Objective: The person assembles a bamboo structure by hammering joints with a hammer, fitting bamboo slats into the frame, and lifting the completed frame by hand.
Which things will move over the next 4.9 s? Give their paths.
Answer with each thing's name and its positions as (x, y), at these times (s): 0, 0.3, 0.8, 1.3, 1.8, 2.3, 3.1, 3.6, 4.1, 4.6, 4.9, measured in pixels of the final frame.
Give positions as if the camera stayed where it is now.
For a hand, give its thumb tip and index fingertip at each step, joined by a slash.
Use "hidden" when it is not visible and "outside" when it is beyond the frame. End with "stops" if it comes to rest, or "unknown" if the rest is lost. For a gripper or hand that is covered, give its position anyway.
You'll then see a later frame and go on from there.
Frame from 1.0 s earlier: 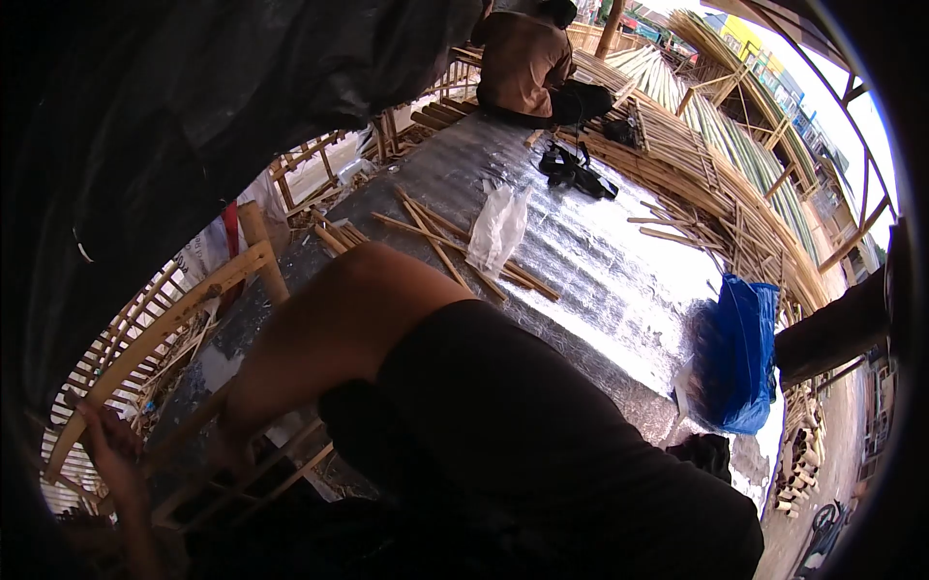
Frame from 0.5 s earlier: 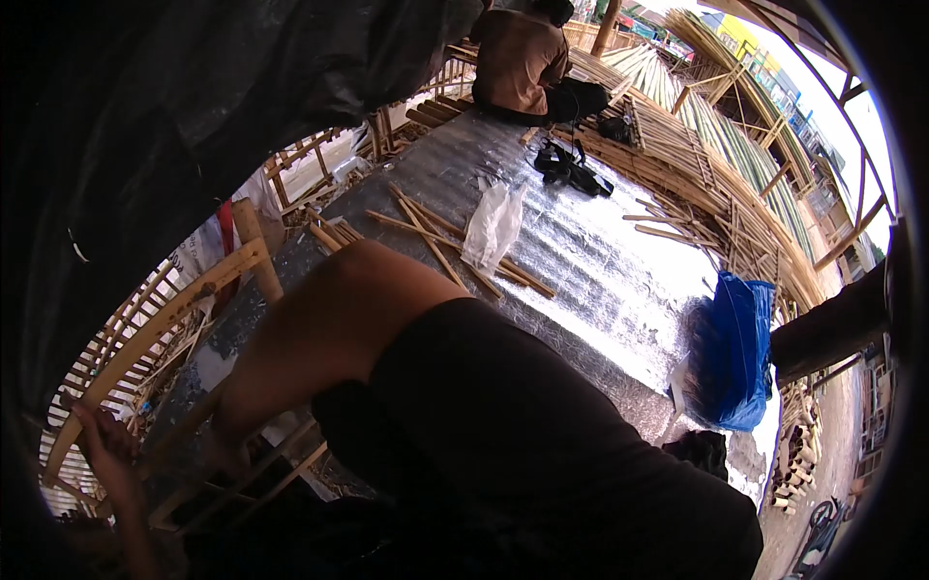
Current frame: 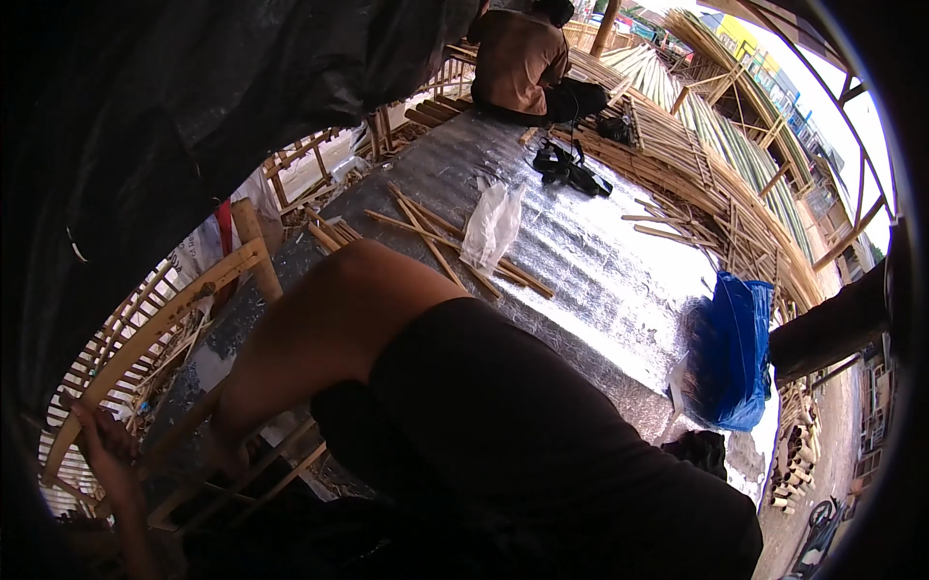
bamboo frame with slats: (157, 326) (157, 325) (146, 307) (149, 305) (148, 307) (141, 305) (144, 309) (146, 315) (154, 324) stops
left hand: (72, 402)/(101, 430) (72, 401)/(101, 432) (61, 404)/(92, 433) (59, 404)/(91, 431) (61, 402)/(91, 431) (60, 407)/(90, 430) (63, 403)/(93, 428) (64, 404)/(97, 431) (72, 396)/(103, 410) (74, 389)/(98, 389) (84, 386)/(104, 394)
right hand: (231, 473)/(219, 470) (232, 472)/(222, 471) (232, 471)/(225, 471) (235, 467)/(231, 469) (237, 466)/(236, 470) (235, 469)/(237, 468) (234, 468)/(242, 464) (235, 468)/(241, 463) (239, 467)/(244, 462) (243, 467)/(241, 467) (238, 462)/(251, 455)

